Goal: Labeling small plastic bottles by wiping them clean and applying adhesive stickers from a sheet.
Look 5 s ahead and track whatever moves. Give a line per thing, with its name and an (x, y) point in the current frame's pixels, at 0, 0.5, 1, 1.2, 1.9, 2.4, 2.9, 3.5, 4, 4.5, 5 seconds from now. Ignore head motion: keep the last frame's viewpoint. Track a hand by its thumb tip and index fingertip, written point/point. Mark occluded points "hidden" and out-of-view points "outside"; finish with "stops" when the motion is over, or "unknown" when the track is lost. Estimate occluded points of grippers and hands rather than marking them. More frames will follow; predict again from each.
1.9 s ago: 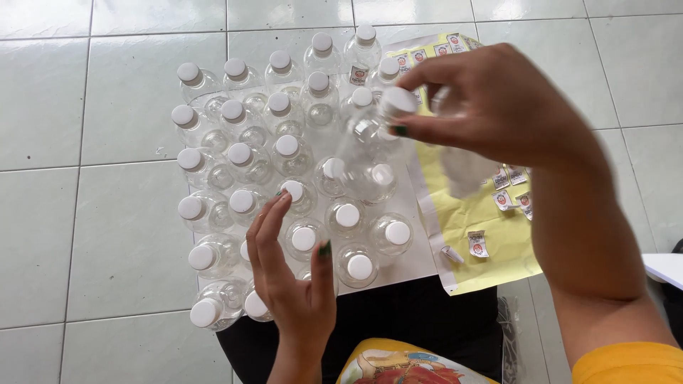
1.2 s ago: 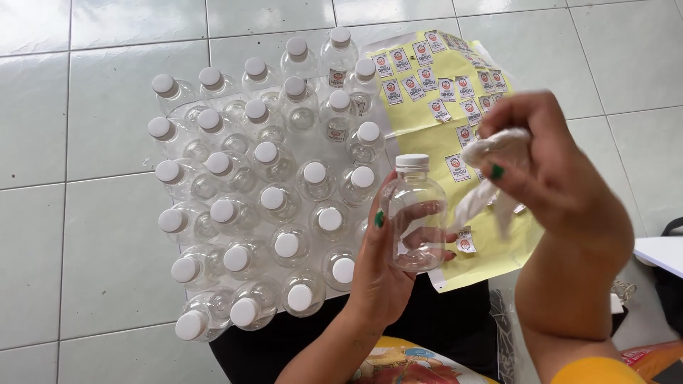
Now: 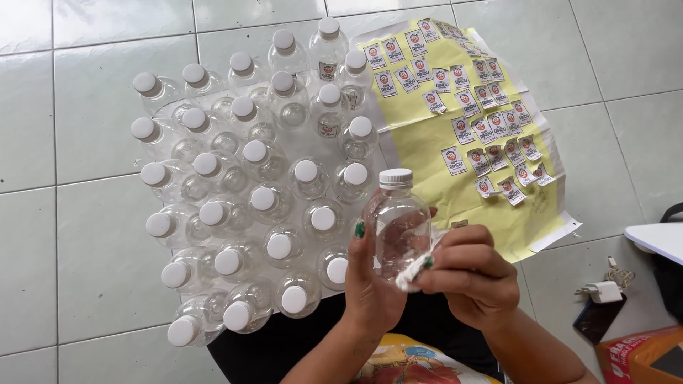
clear plastic bottle with white cap: (399, 229) (388, 221) (385, 224) (382, 228) (392, 229) (394, 223) (390, 218) (343, 182) (336, 191) (338, 201) (334, 206)
crumpled white tissue: (414, 273) (412, 219) (408, 226) (402, 269) (412, 250) (420, 252) (410, 278) (525, 210) (499, 221) (503, 217) (503, 217)
left hand: (364, 234)/(384, 184) (355, 223)/(365, 174) (353, 230)/(362, 181) (350, 232)/(363, 183) (349, 219)/(393, 191) (355, 214)/(388, 183) (360, 223)/(368, 177) (309, 192)/(326, 159) (301, 198)/(332, 165) (301, 205)/(332, 173) (298, 209)/(330, 176)
right hand: (426, 275)/(419, 282) (413, 221)/(410, 219) (408, 231)/(410, 233) (410, 261)/(407, 266) (412, 253)/(412, 254) (413, 238)/(411, 242) (408, 271)/(403, 267) (529, 188)/(532, 177) (482, 218)/(484, 197) (484, 127)/(478, 118) (466, 67)/(455, 65)

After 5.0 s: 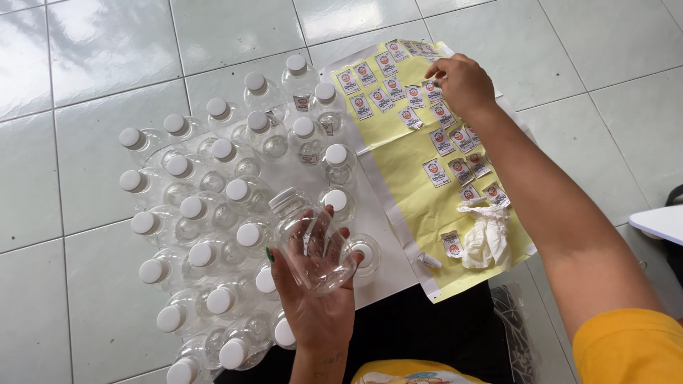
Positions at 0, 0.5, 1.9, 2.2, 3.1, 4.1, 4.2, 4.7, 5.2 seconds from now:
clear plastic bottle with white cap: (312, 243) (311, 246) (314, 246) (313, 247) (354, 242) (362, 233) (362, 232) (362, 234) (357, 239)
small printed label sticker: (433, 91) (434, 90) (435, 91) (433, 91) (409, 252) (374, 264) stops
left hand: (274, 251)/(307, 212) (274, 254)/(306, 215) (276, 254)/(309, 213) (276, 254)/(309, 213) (317, 256)/(347, 210) (327, 237)/(359, 202) (327, 238)/(359, 202) (329, 242)/(357, 204) (330, 253)/(348, 207)
right hand: (441, 80)/(430, 80) (437, 79)/(432, 79) (443, 80)/(437, 81) (443, 84)/(438, 81) (428, 252)/(438, 227) (399, 264)/(392, 245) (399, 265)/(392, 244) (395, 267)/(393, 245) (392, 269)/(390, 248)

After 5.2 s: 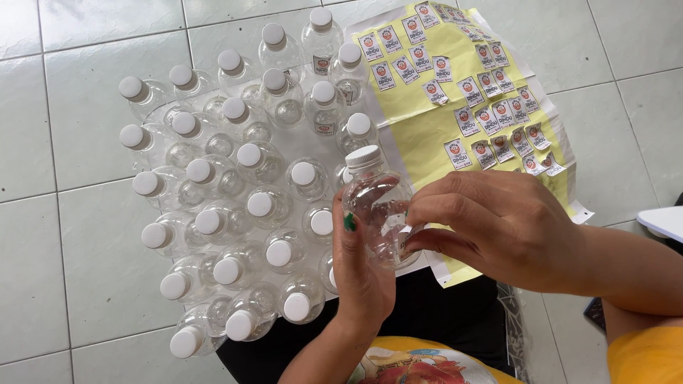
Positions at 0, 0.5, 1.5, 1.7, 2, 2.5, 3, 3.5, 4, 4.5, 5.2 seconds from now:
clear plastic bottle with white cap: (379, 210) (379, 215) (388, 214) (364, 213) (363, 209) (373, 207) (378, 211) (369, 210) (370, 218) (377, 223) (368, 221)
crumpled white tissue: (507, 217) (507, 217) (507, 217) (507, 217) (504, 218) (516, 226) (414, 220) (399, 264) (393, 226) (407, 250) (413, 291)
small printed label sticker: (404, 234) (407, 232) (397, 230) (374, 229) (371, 224) (384, 222) (398, 231) (386, 221) (395, 230) (394, 246) (384, 238)
left hand: (352, 222)/(368, 177) (348, 224)/(369, 180) (346, 217)/(381, 177) (328, 218)/(364, 176) (325, 216)/(358, 174) (338, 212)/(368, 175) (348, 220)/(369, 187) (341, 222)/(357, 185) (348, 231)/(355, 193) (345, 230)/(370, 192) (337, 233)/(353, 195)
right hand: (414, 244)/(418, 221) (410, 243)/(411, 213) (471, 278)/(423, 202) (489, 209)/(493, 173) (502, 216)/(518, 188) (508, 212)/(524, 203) (401, 203)/(396, 206) (395, 250)/(386, 249) (393, 216)/(386, 215) (403, 229)/(400, 232) (407, 271)/(401, 274)

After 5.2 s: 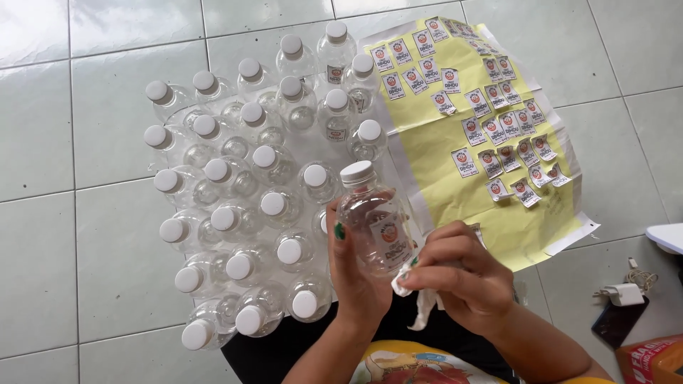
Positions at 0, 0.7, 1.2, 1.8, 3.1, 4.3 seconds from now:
clear plastic bottle with white cap: (375, 222) (380, 227) (389, 229) (389, 227) (389, 213) (387, 223)
crumpled white tissue: (418, 288) (399, 247) (431, 234) (414, 248) (419, 265) (412, 252)
small printed label sticker: (391, 239) (399, 253) (404, 249) (401, 247) (403, 223) (403, 242)
left hand: (346, 232)/(360, 197) (357, 234)/(367, 200) (358, 232)/(382, 197) (355, 232)/(378, 198) (356, 216)/(374, 191) (356, 226)/(371, 196)
right hand: (412, 272)/(406, 274) (402, 239)/(396, 238) (421, 206)/(422, 212) (414, 243)/(409, 244) (410, 248)/(402, 245) (412, 232)/(407, 235)

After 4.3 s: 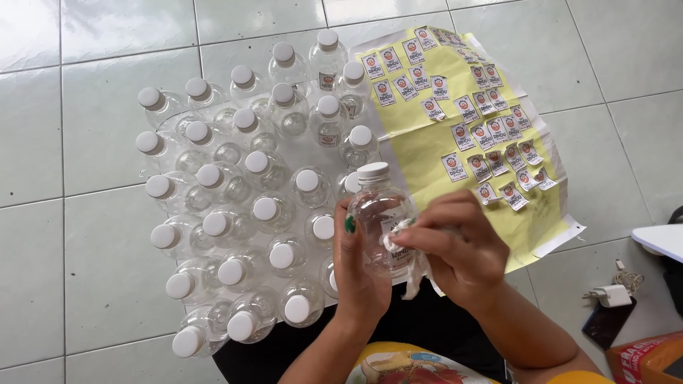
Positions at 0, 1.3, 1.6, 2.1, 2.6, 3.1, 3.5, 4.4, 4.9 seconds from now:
clear plastic bottle with white cap: (382, 223) (378, 221) (374, 220) (373, 220) (379, 223) (375, 225) (383, 229) (404, 222) (295, 128)
crumpled white tissue: (407, 251) (415, 251) (403, 291) (409, 278) (408, 276) (403, 282) (419, 230) (455, 241) (326, 156)
small printed label sticker: (397, 241) (393, 239) (390, 234) (391, 233) (395, 237) (390, 238) (398, 247) (422, 249) (299, 149)
left hand: (352, 226)/(366, 197) (346, 230)/(367, 200) (341, 228)/(364, 201) (344, 226)/(361, 200) (350, 230)/(367, 202) (344, 233)/(364, 205) (352, 239)/(372, 211) (357, 232)/(373, 193) (403, 256)/(395, 245)
right hand: (406, 231)/(401, 234) (405, 241)/(399, 241) (404, 276)/(393, 275) (406, 262)/(401, 262) (407, 260)/(399, 262) (403, 268)/(395, 267) (411, 216)/(406, 221) (424, 195)/(407, 166) (296, 123)/(299, 94)

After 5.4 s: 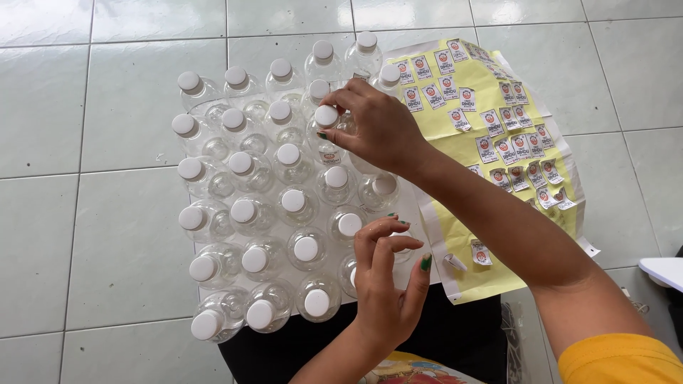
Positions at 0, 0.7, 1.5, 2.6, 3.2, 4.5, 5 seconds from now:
crumpled white tissue: (363, 160) hidden hidden (474, 209) (461, 211) (446, 244) (446, 265)
clear plastic bottle with white cap: (293, 164) (293, 164) (295, 144) (408, 225) (397, 227) (426, 231) (414, 229)
left hand: (427, 261)/(420, 245) (422, 262)/(418, 242) (418, 261)/(410, 237) (394, 240)/(400, 193) (384, 245)/(387, 195) (414, 239)/(397, 194) (375, 232)/(390, 189)
right hand: (327, 131)/(328, 106) (312, 149)/(309, 117) (302, 138)/(311, 110) (456, 175)/(442, 146) (460, 153)/(457, 141) (457, 255)/(456, 258) (450, 272)/(446, 267)

